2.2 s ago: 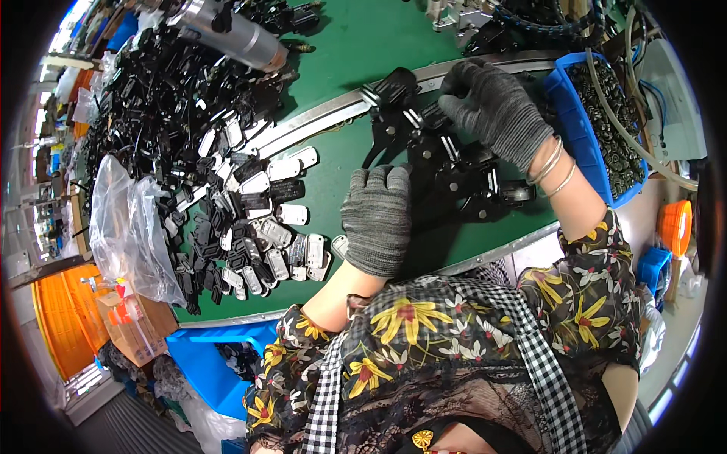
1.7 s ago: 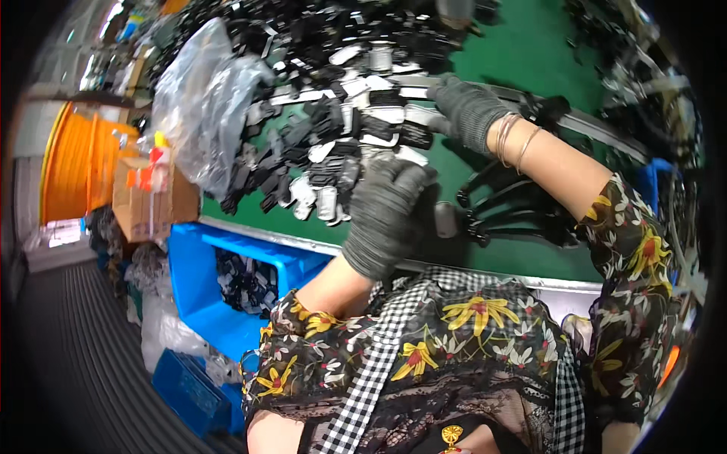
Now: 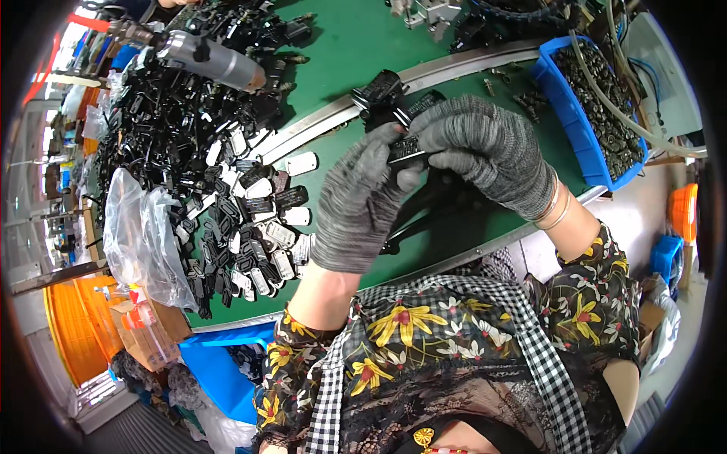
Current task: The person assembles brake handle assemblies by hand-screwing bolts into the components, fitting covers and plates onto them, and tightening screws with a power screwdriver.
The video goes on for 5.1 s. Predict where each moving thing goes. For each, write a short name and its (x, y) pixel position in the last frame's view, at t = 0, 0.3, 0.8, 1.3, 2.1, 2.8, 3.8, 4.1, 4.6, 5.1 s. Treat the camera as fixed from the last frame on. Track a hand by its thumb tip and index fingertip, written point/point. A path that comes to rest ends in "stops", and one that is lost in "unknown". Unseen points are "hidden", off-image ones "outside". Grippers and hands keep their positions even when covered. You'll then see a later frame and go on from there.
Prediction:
black brake handle assembly: (458, 162) (458, 162) (457, 161) (455, 160) hidden hidden hidden hidden (438, 155) (438, 155)
black reservoir cover with printed text: (404, 149) (447, 152) (453, 155) (466, 142) hidden hidden hidden (464, 145) stops
black reservoir cover with printed text: hidden hidden hidden hidden hidden hidden (431, 158) (458, 167) (523, 150) (499, 178)
small white plate: (300, 163) (300, 163) (300, 163) (300, 163) (304, 166) (289, 198) (439, 160) hidden hidden hidden
left hand: (411, 159)/(400, 125) (419, 152)/(420, 130) (433, 152)/(418, 133) (438, 189)/(436, 164) (281, 235)/(267, 227) (254, 221)/(247, 207) (417, 166)/(406, 154) (436, 170)/(431, 145) (457, 189)/(455, 167) (470, 212)/(468, 178)
right hand: (432, 157)/(421, 127) (484, 139)/(473, 117) (460, 157)/(460, 139) (472, 128)/(480, 119) (317, 165)/(305, 145) (297, 181)/(302, 167) (442, 167)/(445, 154) (487, 184)/(489, 144) (532, 142)/(532, 130) (507, 167)/(515, 155)

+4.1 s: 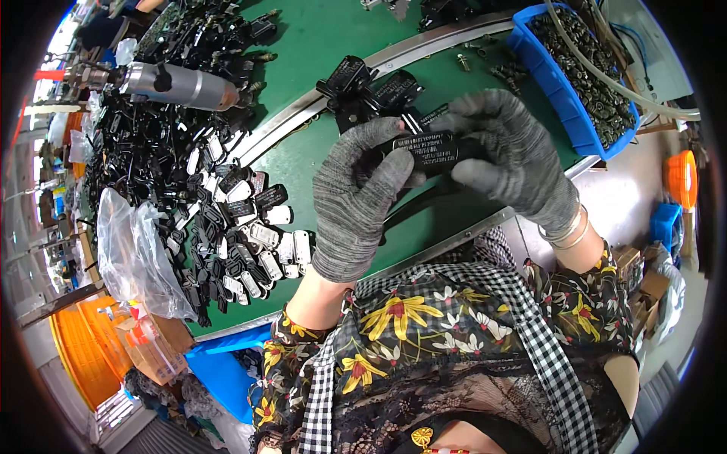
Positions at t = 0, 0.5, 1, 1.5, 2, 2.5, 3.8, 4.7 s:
black brake handle assembly: (466, 165) (466, 165) (455, 164) (459, 172) (476, 165) (449, 160) (452, 149) (467, 139)
black reservoir cover with printed text: (426, 149) (502, 126) (481, 157) (464, 172) (487, 168) (465, 165) (460, 157) (475, 145)
gold power screwdriver with screw feeder: (377, 0) (377, 0) (377, 0) (377, 0) (463, 33) (479, 75) (445, 91) (487, 114)
left hand: (404, 155)/(397, 129) (432, 172)/(427, 150) (452, 195)/(446, 159) (474, 186)/(446, 147) (496, 189)/(473, 145) (465, 175)/(451, 148) (458, 175)/(446, 146) (466, 153)/(442, 126)
right hand: (458, 164)/(457, 121) (508, 115)/(508, 102) (485, 144)/(493, 130) unknown

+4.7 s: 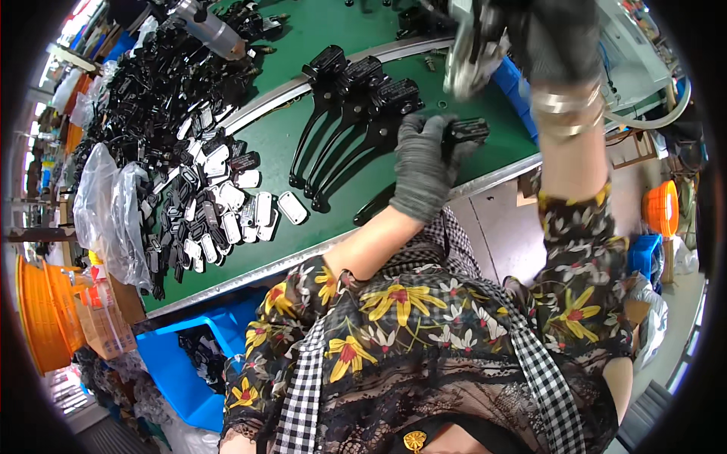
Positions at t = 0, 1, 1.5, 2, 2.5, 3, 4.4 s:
black brake handle assembly: (358, 93) (358, 93) (358, 93) (358, 93) (358, 93) (382, 81) (385, 88)
black brake handle assembly: (390, 111) (413, 106) (413, 107) (408, 114) (406, 105) (435, 124) (435, 124)
black reservoir cover with printed text: (362, 72) (362, 72) (362, 72) (362, 72) (373, 73) (384, 74) (387, 80)
black reservoir cover with printed text: (398, 92) (418, 104) (419, 103) (415, 109) (410, 100) (446, 100) (446, 100)
black reservoir cover with printed text: (467, 129) (481, 116) (481, 116) hidden hidden hidden hidden
gold power screwdriver with screw feeder: (479, 40) (421, 23) (416, 33) (400, 46) (397, 36) outside (362, 10)
left hand: (456, 144)/(435, 115) (417, 126)/(401, 100) (419, 127)/(396, 104) (418, 133)/(394, 107) (420, 126)/(399, 98) (387, 92)/(368, 74) (389, 104)/(365, 86)

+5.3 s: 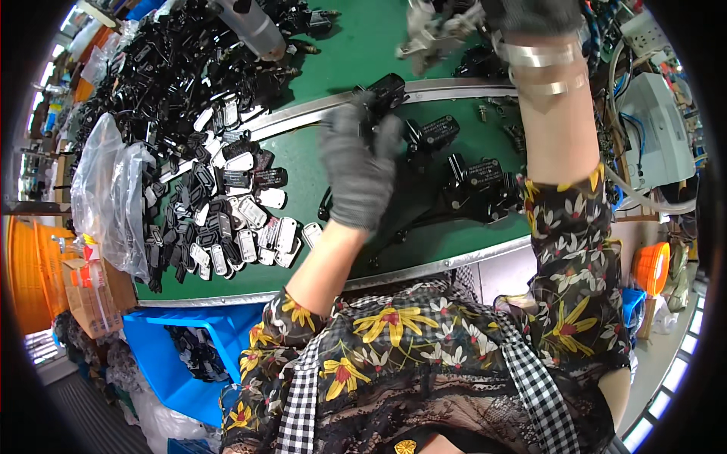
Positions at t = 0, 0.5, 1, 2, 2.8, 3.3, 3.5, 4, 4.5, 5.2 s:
black brake handle assembly: (381, 100) (379, 91) (382, 93) (379, 96) (375, 95) (436, 105) (436, 105) (409, 101) (393, 93) (446, 125)
black brake handle assembly: (426, 148) (426, 148) (426, 148) (426, 148) (426, 148) (426, 148) (426, 148) (418, 121) (440, 135) (467, 155)
black brake handle assembly: (468, 187) (468, 187) (468, 187) (468, 187) (468, 187) (468, 187) (468, 187) (435, 144) (423, 158) (405, 179)
black brake handle assembly: (505, 202) (505, 202) (505, 202) (505, 202) (505, 202) (505, 202) (505, 202) (440, 195) (423, 175) (458, 206)
black reservoir cover with printed text: (438, 129) (438, 129) (438, 129) (438, 129) (438, 129) (438, 129) (438, 129) (417, 103) (443, 124) (473, 150)
black reservoir cover with printed text: (496, 169) (496, 169) (496, 169) (496, 169) (496, 169) (496, 169) hidden hidden hidden (471, 217)
gold power screwdriver with screw feeder: (437, 25) (384, 2) (387, 9) (366, 12) (361, 9) outside stops
left hand: (401, 130)/(378, 100) (391, 108)/(375, 90) (398, 111)/(380, 91) (399, 112)/(378, 88) (390, 107)/(372, 87) (398, 176)/(351, 119) (407, 229)/(372, 138) (368, 208)/(341, 144) (341, 191)/(346, 166) (391, 234)/(386, 211)

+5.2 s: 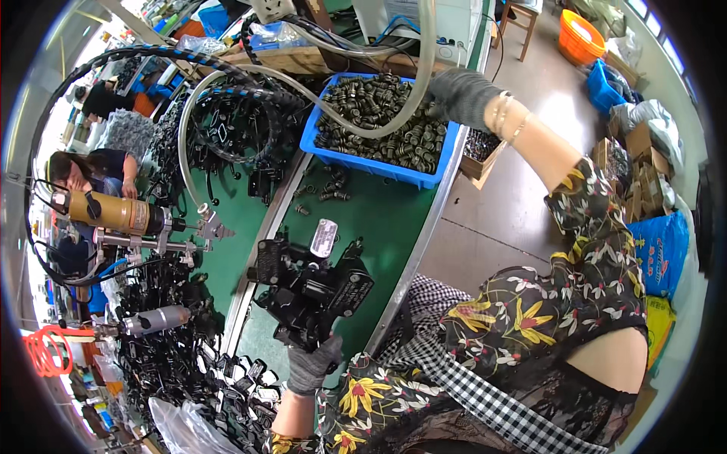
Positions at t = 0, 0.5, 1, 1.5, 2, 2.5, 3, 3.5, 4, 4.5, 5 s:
black brake handle assembly: (276, 267) (228, 293) (215, 306) (216, 305) (219, 318) (223, 325) (230, 350) (240, 350) (243, 354) (256, 331) (285, 307)
black brake handle assembly: (318, 252) (269, 249) (250, 269) (256, 260) (261, 271) (256, 268) (248, 281) (253, 277) (253, 286) (266, 273) (288, 243)
black brake handle assembly: (301, 312) (278, 320) (261, 327) (265, 331) (269, 342) (267, 354) (285, 373) (295, 369) (296, 361) (296, 353) hidden
black brake handle assembly: (346, 289) (313, 290) (289, 302) (298, 303) (302, 320) (325, 321) (336, 321) (341, 317) (332, 323) (339, 309) (355, 290)
black reservoir cover with printed text: (324, 237) (267, 235) (251, 254) (254, 246) (260, 259) (260, 252) (256, 267) (265, 265) (263, 276) (280, 266) hidden
black reservoir cover with printed text: (353, 294) (317, 304) (294, 310) (299, 319) (302, 342) (334, 339) hidden hidden hidden hidden hidden
metal banjo bolt: hidden hidden hidden (372, 232) (273, 277) (299, 281) (306, 276) (319, 278) (332, 277) (344, 266) (374, 230)
left hand: (338, 340)/(324, 328) (330, 326)/(323, 327) (317, 332)/(313, 336) (319, 339)/(315, 336) (319, 355)/(318, 350) (313, 354)/(298, 339) (319, 360)/(304, 343) (316, 360)/(303, 340) (324, 367)/(316, 349) (315, 353)/(308, 340) (328, 339)/(320, 320)
right hand: (434, 110)/(429, 95) (415, 95)/(406, 81) (416, 98)/(403, 90) (385, 235)/(365, 206) (287, 276)/(272, 262) (315, 281)/(301, 267) (307, 286)/(313, 262) (303, 271)/(311, 263) (324, 266)/(335, 266) (423, 159)/(439, 152) (471, 104)/(461, 87)

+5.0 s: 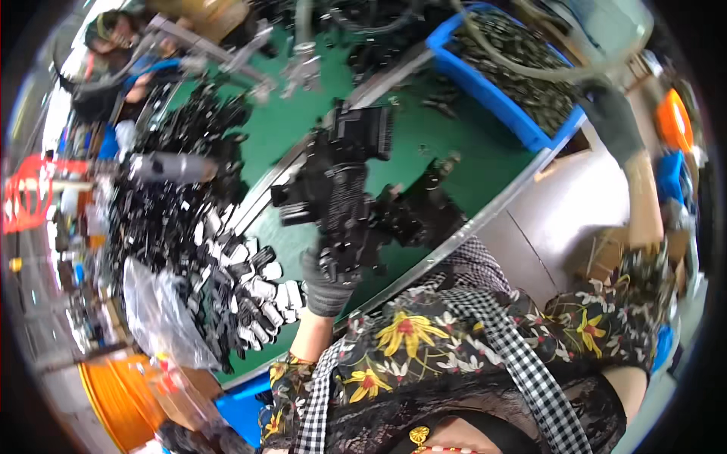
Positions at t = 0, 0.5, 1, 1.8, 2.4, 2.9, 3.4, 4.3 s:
black brake handle assembly: (338, 204) (354, 211) (370, 227) (384, 236) (374, 238) (389, 243) (385, 232) (350, 223)
black brake handle assembly: (358, 138) hidden hidden hidden hidden hidden hidden (393, 171)
black brake handle assembly: (423, 213) (428, 218) (437, 219) (447, 220) (430, 218) hidden hidden (418, 219)
metal banjo bolt: (450, 163) hidden hidden hidden hidden hidden hidden (436, 181)
metal banjo bolt: hidden (374, 175) (360, 157) (392, 184) (365, 187) hidden hidden (352, 166)
left hand: (356, 257)/(356, 234) (343, 263)/(333, 236) (353, 261)/(340, 243) (358, 260)/(348, 246) (360, 270)/(350, 257) (360, 272)/(342, 252) (362, 257)/(357, 240) (341, 249)/(336, 232)
right hand: (585, 101)/(582, 83) (383, 191)/(372, 152) (370, 169)/(354, 131) (389, 193)/(380, 164) (403, 188)/(386, 160) (401, 186)/(391, 158) (422, 166)/(421, 146) (548, 71)/(548, 61)

